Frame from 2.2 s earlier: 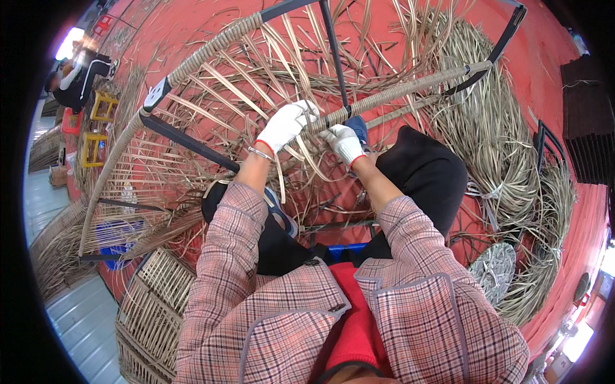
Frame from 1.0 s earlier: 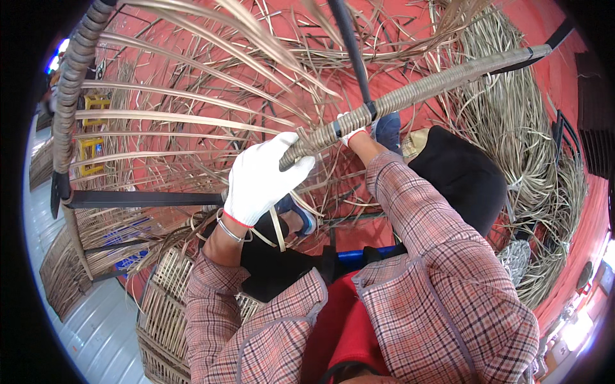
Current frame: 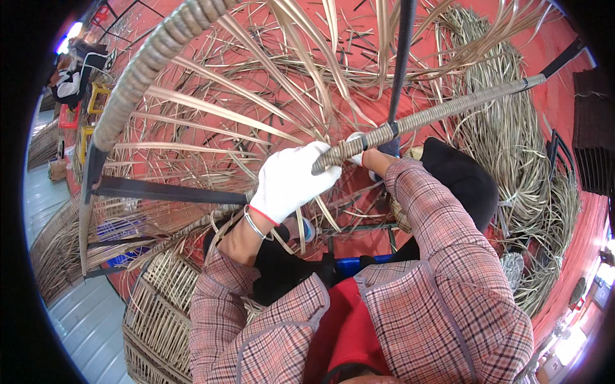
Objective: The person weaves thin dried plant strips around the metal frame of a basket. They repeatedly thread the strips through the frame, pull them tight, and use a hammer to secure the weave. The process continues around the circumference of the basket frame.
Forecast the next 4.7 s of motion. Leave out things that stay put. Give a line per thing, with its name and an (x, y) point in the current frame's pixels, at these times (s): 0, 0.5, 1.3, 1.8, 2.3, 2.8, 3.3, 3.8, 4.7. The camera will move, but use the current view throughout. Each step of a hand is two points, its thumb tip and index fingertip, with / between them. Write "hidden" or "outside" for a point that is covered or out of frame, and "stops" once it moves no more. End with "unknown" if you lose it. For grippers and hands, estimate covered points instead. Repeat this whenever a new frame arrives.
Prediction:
partly woven metal basket frame: (240, 125) (251, 127) (266, 122) (265, 112) (250, 114) (247, 106) (247, 101) (249, 111) (253, 108)
thin dried weaving strip: (348, 115) (344, 118) (328, 134) (340, 154) (339, 114) (328, 105) (339, 130) (336, 140) (339, 127)
left hand: (338, 172)/(323, 151) (334, 173)/(321, 153) (335, 177)/(325, 156) (341, 158)/(335, 135) (346, 143)/(333, 124) (347, 134)/(337, 120) (334, 122)/(337, 110) (340, 125)/(342, 114) (350, 136)/(345, 123)
right hand: (342, 152)/(345, 149) (352, 155)/(363, 159) (346, 162)/(351, 162) (363, 161)/(367, 160) (346, 110)/(353, 109) (332, 89)/(333, 85) (348, 137)/(347, 128) (341, 136)/(345, 133) (341, 135)/(343, 138)

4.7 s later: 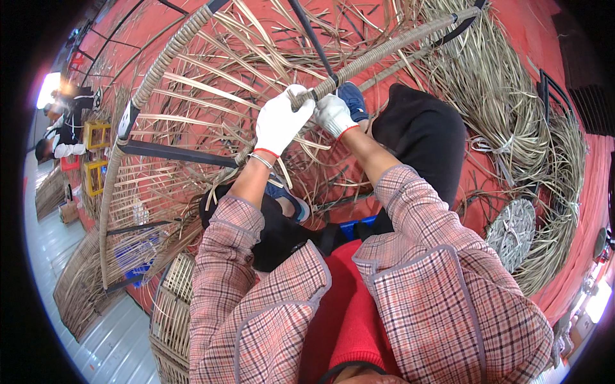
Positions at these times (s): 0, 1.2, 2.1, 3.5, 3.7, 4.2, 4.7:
partly woven metal basket frame: (221, 101) (225, 90) (211, 102) (223, 110) (224, 108) (229, 93) (240, 109)
black staple gun: hidden (424, 156) (410, 135) (340, 128) (343, 127) (419, 165) hidden
thin dried weaving strip: (306, 101) (302, 86) (294, 87) (298, 89) (297, 89) hidden hidden
left hand: (311, 104)/(305, 94) (299, 77)/(297, 83) (289, 64)/(293, 72) (289, 62)/(294, 71) (287, 63)/(293, 71) (315, 99)/(293, 84) (319, 118)/(305, 109)
right hand: (312, 108)/(316, 111) (423, 102)/(428, 96) (405, 146)/(409, 131) (356, 129)/(351, 108) (359, 132)/(356, 109) (414, 139)/(415, 128) (250, 63)/(255, 33)

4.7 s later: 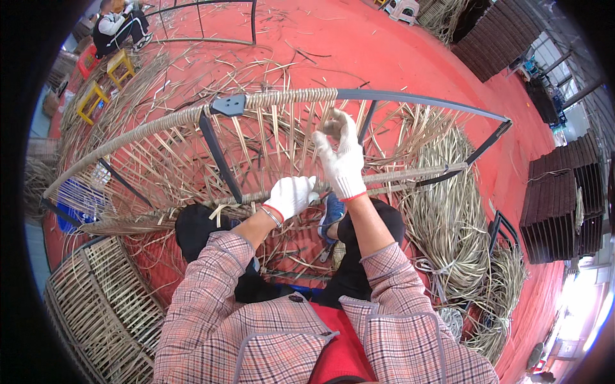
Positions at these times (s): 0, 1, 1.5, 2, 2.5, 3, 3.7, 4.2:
partly woven metal basket frame: (264, 154) (267, 164) (267, 189) (275, 178) (284, 172) (287, 178) (289, 175) (286, 172)
long dried wrapping strip: (325, 120) (349, 105) (386, 75) (409, 264) (430, 225) (433, 202) (341, 164) (445, 157)
left hand: (317, 195)/(309, 183) (323, 200)/(318, 187) (349, 133)/(351, 113) (339, 121)/(337, 107) (334, 112)/(338, 118) (330, 125)/(337, 106) (344, 129)/(346, 109) (346, 128)/(343, 109)
right hand: (318, 130)/(331, 113) (343, 90)/(352, 95) (406, 78)/(407, 78) (452, 161)/(455, 142) (327, 124)/(327, 113) (330, 144)/(330, 144) (338, 180)/(340, 175) (357, 155)/(341, 167)

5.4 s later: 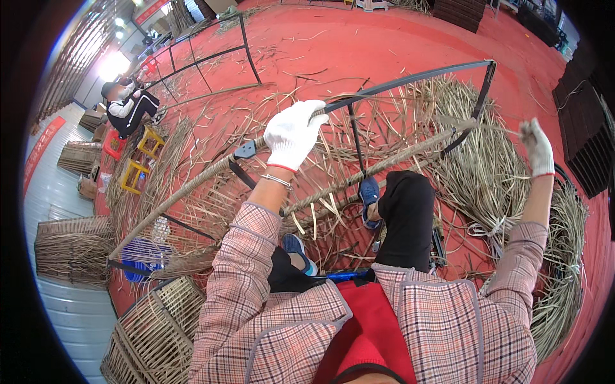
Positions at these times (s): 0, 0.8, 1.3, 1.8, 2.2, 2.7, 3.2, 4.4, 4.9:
long dried wrapping strip: (471, 123) (428, 97) (324, 97) (361, 119) (332, 109) (318, 85) (466, 126) (347, 120) (342, 113)
left hand: (324, 118)/(319, 108) (320, 114)/(316, 115) (323, 123)/(314, 105) (321, 119)/(318, 108) (327, 121)/(318, 108) (331, 120)/(326, 108) (331, 115)/(326, 102) (320, 106)/(315, 99) (320, 102)/(316, 93)
right hand: (519, 114)/(515, 122) (318, 135)/(325, 131) (321, 74)/(329, 76) (372, 121)/(379, 121) (339, 98)/(337, 90) (312, 66)/(324, 61) (541, 155)/(547, 162) (324, 121)/(327, 109) (324, 131)/(325, 129)

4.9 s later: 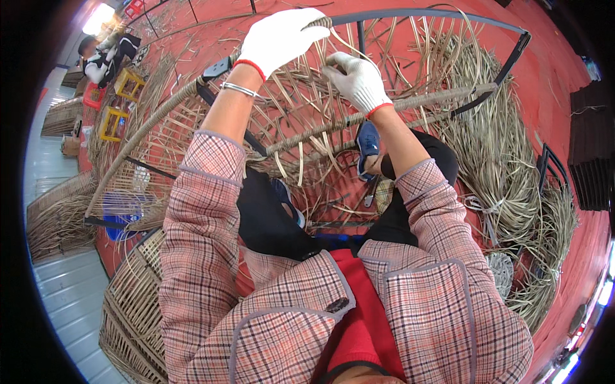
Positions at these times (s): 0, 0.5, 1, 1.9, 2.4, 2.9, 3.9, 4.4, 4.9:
partly woven metal basket frame: (274, 110) (276, 112) (261, 114) (269, 108) (261, 103) (250, 108) (259, 102) stops
long dried wrapping strip: (351, 48) (371, 52) (363, 64) hidden hidden hidden hidden hidden hidden
thin dried weaving strip: (325, 67) (330, 68) (347, 97) (339, 110) (338, 132) (321, 134) (337, 129) (331, 154) (333, 143)
left hand: (325, 31)/(320, 20) (329, 31)/(323, 27) (324, 92)/(326, 78) (344, 106)/(341, 104) (328, 112)/(323, 116) (314, 136)/(313, 129) (327, 126)/(326, 125) stops
right hand: (324, 67)/(326, 65) (331, 48)/(327, 49) (353, 108)/(361, 111) (348, 128)/(352, 128) (349, 134)/(349, 134) (336, 142)/(338, 140) (346, 155)/(348, 153) (349, 163)/(365, 168) (347, 163)/(349, 164)

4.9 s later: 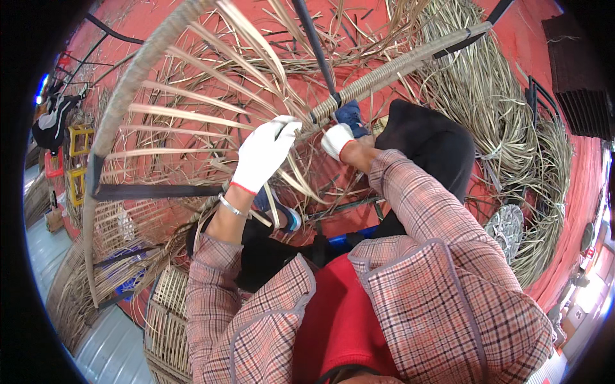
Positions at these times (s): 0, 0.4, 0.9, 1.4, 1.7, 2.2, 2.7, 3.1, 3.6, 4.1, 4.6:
partly woven metal basket frame: (211, 125) (208, 124) (215, 122) (205, 116) (197, 112) (196, 106) (203, 107) (202, 109) (199, 109) (203, 110) (199, 117)
thin dried weaving strip: (307, 134) (313, 153) (349, 166) (269, 79) (267, 75) (267, 71) (292, 105) (305, 111) (307, 108) (310, 112) (302, 107)
left hand: (295, 128)/(290, 123) (286, 123)/(282, 118) (298, 118)/(308, 103) (305, 119)/(291, 99) (295, 113)/(285, 94) (284, 99)/(282, 85) (291, 97)/(288, 88) (292, 103)/(287, 86) (295, 105)/(289, 88) (296, 106)/(294, 84) (297, 110)/(289, 98)
right hand: (328, 146)/(330, 145) (324, 118)/(328, 115) (317, 58)/(311, 55) (270, 45)/(268, 39) (257, 39)/(255, 36) (256, 36)/(258, 33) (300, 103)/(298, 104) (317, 114)/(317, 113) (314, 114)/(317, 124) (321, 121)/(324, 123) (308, 108)/(313, 110)

